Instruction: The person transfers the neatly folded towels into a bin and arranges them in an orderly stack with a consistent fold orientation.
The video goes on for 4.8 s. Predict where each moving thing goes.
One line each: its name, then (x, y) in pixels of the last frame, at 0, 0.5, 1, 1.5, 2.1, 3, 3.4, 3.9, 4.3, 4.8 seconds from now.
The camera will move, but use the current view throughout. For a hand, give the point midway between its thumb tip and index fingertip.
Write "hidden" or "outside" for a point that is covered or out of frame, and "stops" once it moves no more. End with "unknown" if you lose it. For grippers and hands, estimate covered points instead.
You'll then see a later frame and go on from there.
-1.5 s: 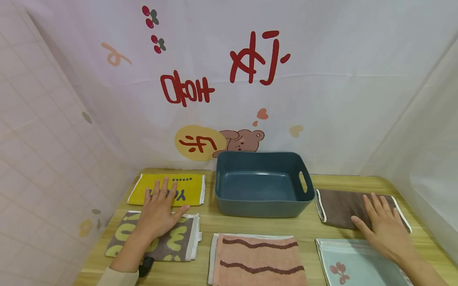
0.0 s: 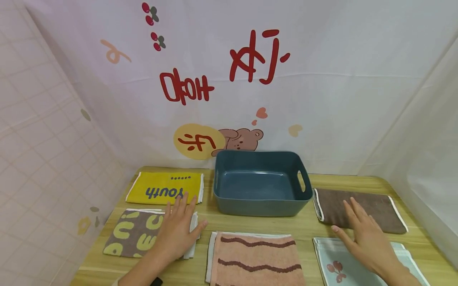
left hand: (202, 211) (206, 219) (210, 228) (217, 240) (219, 246) (224, 251) (227, 253) (226, 253) (222, 248) (224, 242)
right hand: (342, 215) (330, 222) (310, 237) (298, 247) (292, 249) (286, 257) (286, 255) (288, 255) (291, 257) (297, 252)

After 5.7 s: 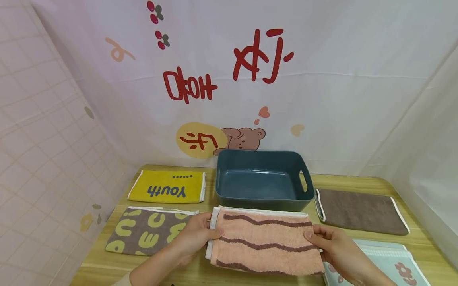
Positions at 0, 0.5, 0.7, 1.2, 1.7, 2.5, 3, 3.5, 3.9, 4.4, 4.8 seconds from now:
pink towel with wavy stripes: (263, 241) (268, 229) (268, 223) (268, 208) (268, 193) (266, 176) (265, 170) (262, 170) (264, 174) (261, 177) (261, 180)
left hand: (226, 225) (227, 213) (227, 206) (228, 193) (230, 181) (232, 167) (232, 162) (231, 162) (233, 165) (232, 167) (233, 169)
right hand: (305, 236) (310, 223) (309, 217) (310, 202) (308, 188) (303, 171) (299, 163) (295, 164) (295, 171) (294, 173) (292, 175)

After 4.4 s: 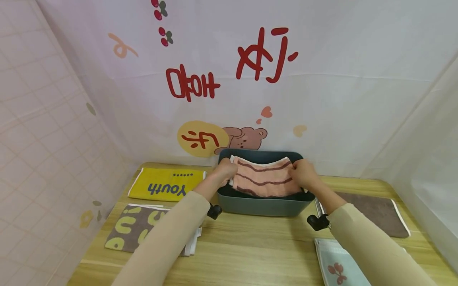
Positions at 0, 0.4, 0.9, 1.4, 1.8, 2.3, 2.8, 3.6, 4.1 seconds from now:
pink towel with wavy stripes: (263, 177) (263, 180) (263, 183) (261, 185) stops
left hand: (233, 166) (234, 168) (234, 170) (234, 169) (235, 166) (245, 160) (253, 160) (282, 181) (302, 200)
right hand: (296, 173) (294, 175) (292, 178) (292, 178) (293, 172) (293, 162) (306, 166) (342, 185) (381, 202)

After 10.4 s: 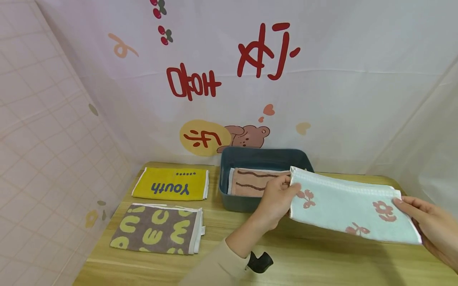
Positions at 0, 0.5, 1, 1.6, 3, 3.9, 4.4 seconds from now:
light blue floral towel: (351, 207) (323, 192) (302, 179) (282, 171) (268, 177) (265, 182) (265, 183)
left hand: (305, 184) (278, 173) (261, 165) (245, 162) (238, 168) (237, 172) (235, 171)

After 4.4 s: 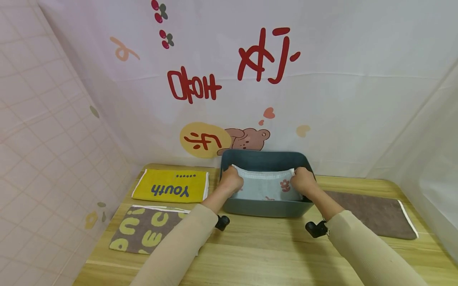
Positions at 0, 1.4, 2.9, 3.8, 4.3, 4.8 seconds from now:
left hand: (235, 174) (247, 159) (330, 196) (338, 222) stops
right hand: (297, 182) (298, 163) (379, 182) (403, 200) (405, 210) (404, 217)

